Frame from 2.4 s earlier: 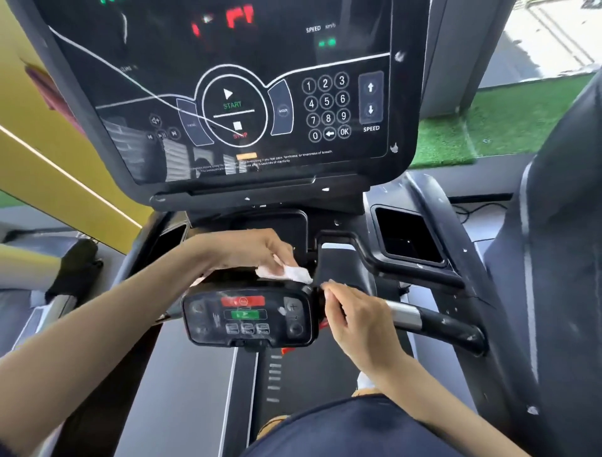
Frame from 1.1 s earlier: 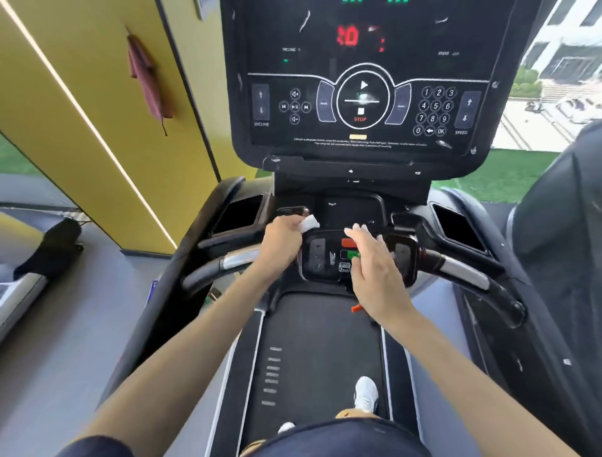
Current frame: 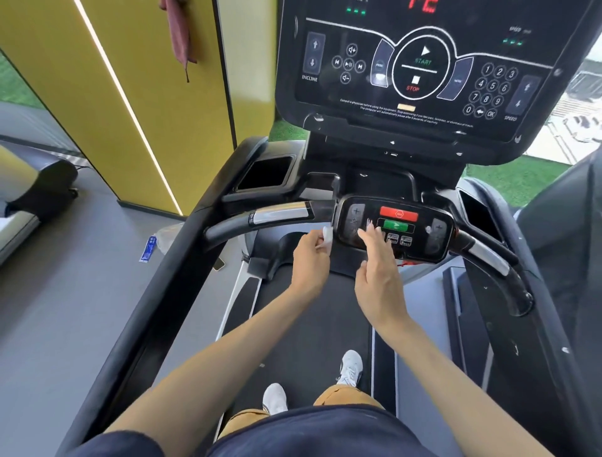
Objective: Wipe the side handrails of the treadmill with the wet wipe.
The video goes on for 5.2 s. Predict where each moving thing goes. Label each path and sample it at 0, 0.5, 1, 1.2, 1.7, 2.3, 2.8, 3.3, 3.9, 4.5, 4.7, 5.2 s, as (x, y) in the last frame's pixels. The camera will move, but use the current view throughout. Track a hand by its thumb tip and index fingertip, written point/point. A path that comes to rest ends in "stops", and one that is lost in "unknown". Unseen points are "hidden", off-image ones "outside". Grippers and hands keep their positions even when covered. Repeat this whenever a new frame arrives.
white wet wipe: (326, 236) (340, 247) (371, 251) (369, 251) (361, 255) (347, 255) (345, 253) (311, 258) (303, 252) (326, 266) stops
left hand: (317, 252)/(324, 254) (340, 252)/(347, 238) (355, 256)/(365, 239) (355, 249)/(364, 223) (362, 285)/(362, 281) (343, 243)/(341, 248) (346, 249)/(342, 252) (284, 218)/(285, 222) (298, 215)/(304, 223) (317, 245)/(318, 262) (315, 254)/(318, 248) (303, 241)/(322, 234)
right hand: (370, 264)/(362, 230) (347, 245)/(347, 234) (391, 241)/(382, 251) (387, 251)/(383, 250) (380, 240)/(375, 241) (356, 240)/(357, 240) (354, 251)/(348, 251) (354, 256)/(352, 264) (321, 243)/(318, 242) (337, 252)/(326, 239) (337, 260)/(330, 248) (345, 251)/(339, 250)

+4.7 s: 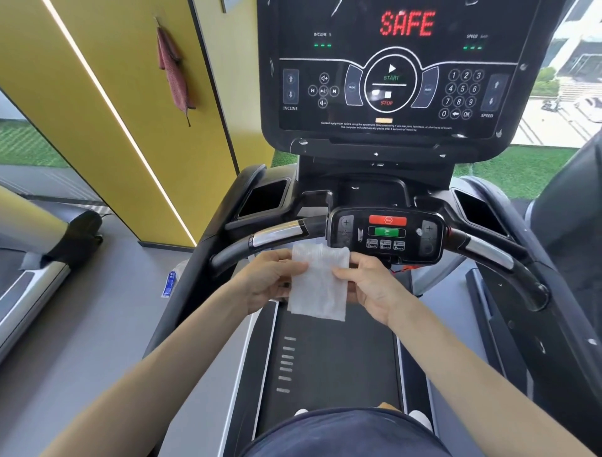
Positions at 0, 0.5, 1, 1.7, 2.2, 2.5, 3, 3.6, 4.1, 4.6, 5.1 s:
white wet wipe: (319, 281) (318, 278) (320, 280) (348, 272) (368, 267) (346, 217) (389, 236) (384, 247) (362, 220) (356, 213) (414, 231)
left hand: (309, 268)/(313, 262) (296, 257)/(313, 248) (330, 274)/(325, 267) (363, 258)/(365, 258) (372, 260)/(367, 241) (339, 224)/(347, 220) (377, 243)/(389, 240) (372, 250)/(384, 249) (356, 232)/(367, 224) (347, 223)/(350, 209) (407, 234)/(413, 234)
right hand: (331, 271)/(325, 261) (337, 261)/(330, 262) (331, 275)/(329, 270) (358, 263)/(364, 259) (379, 256)/(388, 245) (394, 260)/(407, 206) (398, 269)/(410, 208) (397, 267)/(410, 208) (394, 272)/(410, 209) (405, 268)/(422, 198) (420, 267)/(439, 210)

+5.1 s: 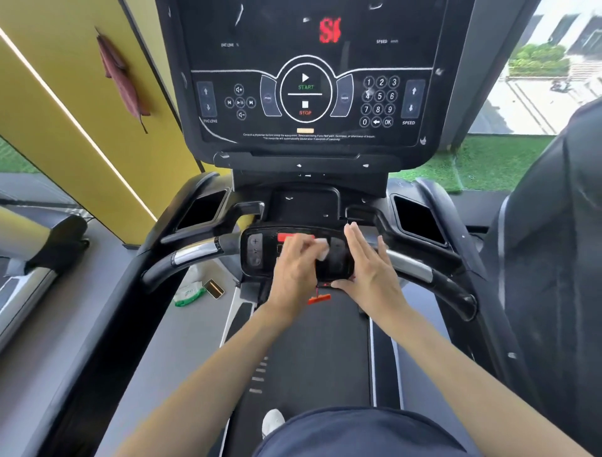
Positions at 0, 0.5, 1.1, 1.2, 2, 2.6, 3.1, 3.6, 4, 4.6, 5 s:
white wet wipe: (321, 249) (324, 246) (302, 238) (286, 232) (330, 276) (264, 249) (252, 248) (248, 242) (269, 243) (317, 251) (320, 234)
left hand: (313, 253)/(321, 252) (314, 249)/(322, 252) (288, 243)/(302, 240) (272, 240)/(287, 233) (316, 283)/(328, 277) (255, 256)/(265, 244) (244, 260)/(252, 246) (238, 258)/(244, 244) (256, 253)/(266, 241) (298, 251)/(312, 245) (308, 247)/(319, 240)
right hand: (334, 284)/(350, 226) (333, 285)/(349, 226) (333, 283)/(349, 225) (334, 283)/(349, 226) (335, 283)/(363, 218) (334, 281)/(359, 218) (334, 282)/(357, 220) (337, 283)/(351, 224) (345, 291)/(363, 235) (378, 290)/(381, 232) (379, 289)/(376, 236)

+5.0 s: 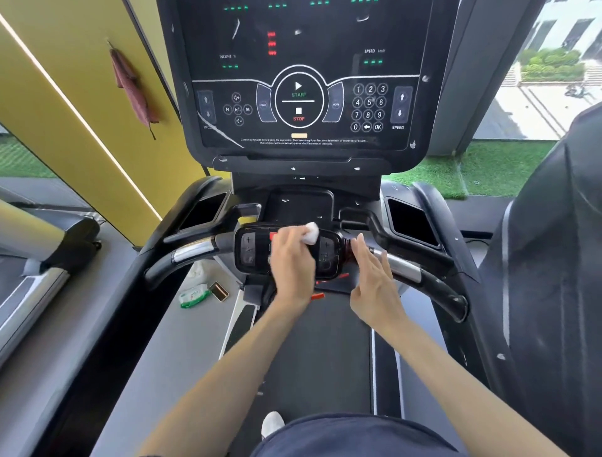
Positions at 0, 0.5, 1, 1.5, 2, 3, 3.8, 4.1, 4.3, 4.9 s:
white wet wipe: (309, 233) (328, 278) (327, 313) (334, 299) (239, 252) (339, 278) (334, 259) (328, 243) (320, 242) (284, 207)
left hand: (297, 245)/(308, 239) (312, 274)/(323, 277) (311, 310)/(323, 312) (316, 297)/(329, 300) (231, 269)/(237, 258) (322, 285)/(334, 285) (330, 263)/(338, 257) (329, 243)/(331, 226) (312, 242)/(311, 230) (240, 212)/(249, 205)
right hand: (367, 287)/(363, 236) (370, 289)/(365, 234) (367, 288)/(363, 236) (358, 287)/(361, 240) (365, 289)/(360, 239) (366, 290)/(362, 238) (374, 268)/(357, 231) (331, 246)/(333, 236) (324, 242)/(324, 231) (295, 210)/(289, 196)

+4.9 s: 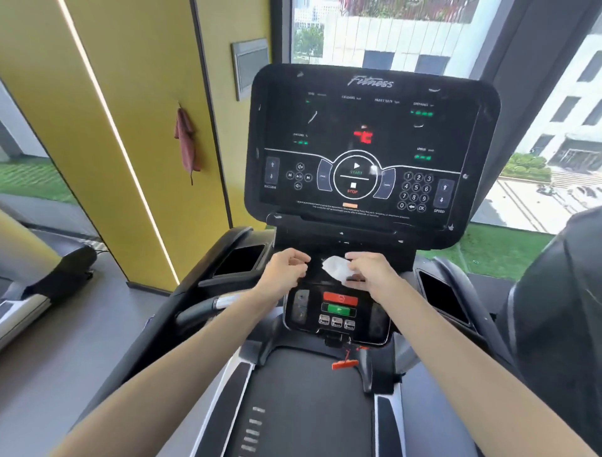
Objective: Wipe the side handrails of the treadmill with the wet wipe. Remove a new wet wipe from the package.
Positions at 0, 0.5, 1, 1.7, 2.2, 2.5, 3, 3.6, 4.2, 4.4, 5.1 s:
left hand: (301, 268)/(310, 263) (308, 259)/(315, 253) (156, 352)/(159, 337) unknown
right hand: (350, 273)/(343, 258) (362, 262)/(359, 263) (217, 309)/(204, 312) outside outside outside outside (31, 402)/(51, 387) (103, 355)/(131, 338) (128, 346)/(154, 331) (172, 340)/(168, 337)

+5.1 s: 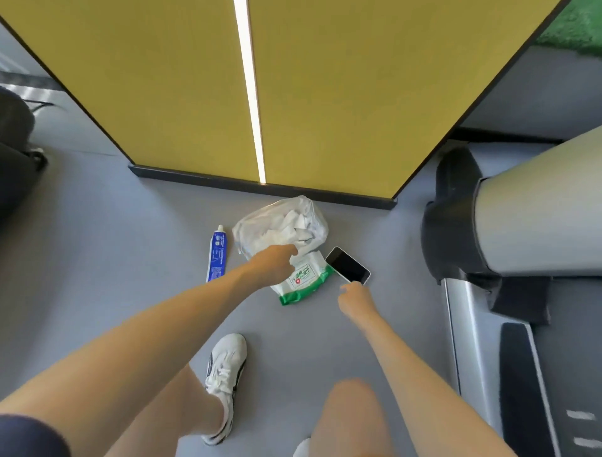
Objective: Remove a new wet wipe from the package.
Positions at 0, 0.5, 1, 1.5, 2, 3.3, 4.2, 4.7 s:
green and white wet wipe package: (303, 279) (303, 279) (298, 281) (296, 293) stops
left hand: (290, 262)/(294, 248) (293, 280)/(296, 276) (301, 285)/(299, 273) (276, 287)/(290, 277) (290, 294)/(295, 284) (300, 282)/(298, 281) (296, 287)/(300, 283) (296, 282)/(296, 283)
right hand: (352, 304)/(348, 303) (315, 277)/(314, 279) (319, 277)/(315, 274) (314, 282)/(305, 278) (306, 284)/(301, 272) (314, 287)/(305, 277) (314, 290)/(307, 285) (301, 293)/(308, 282)

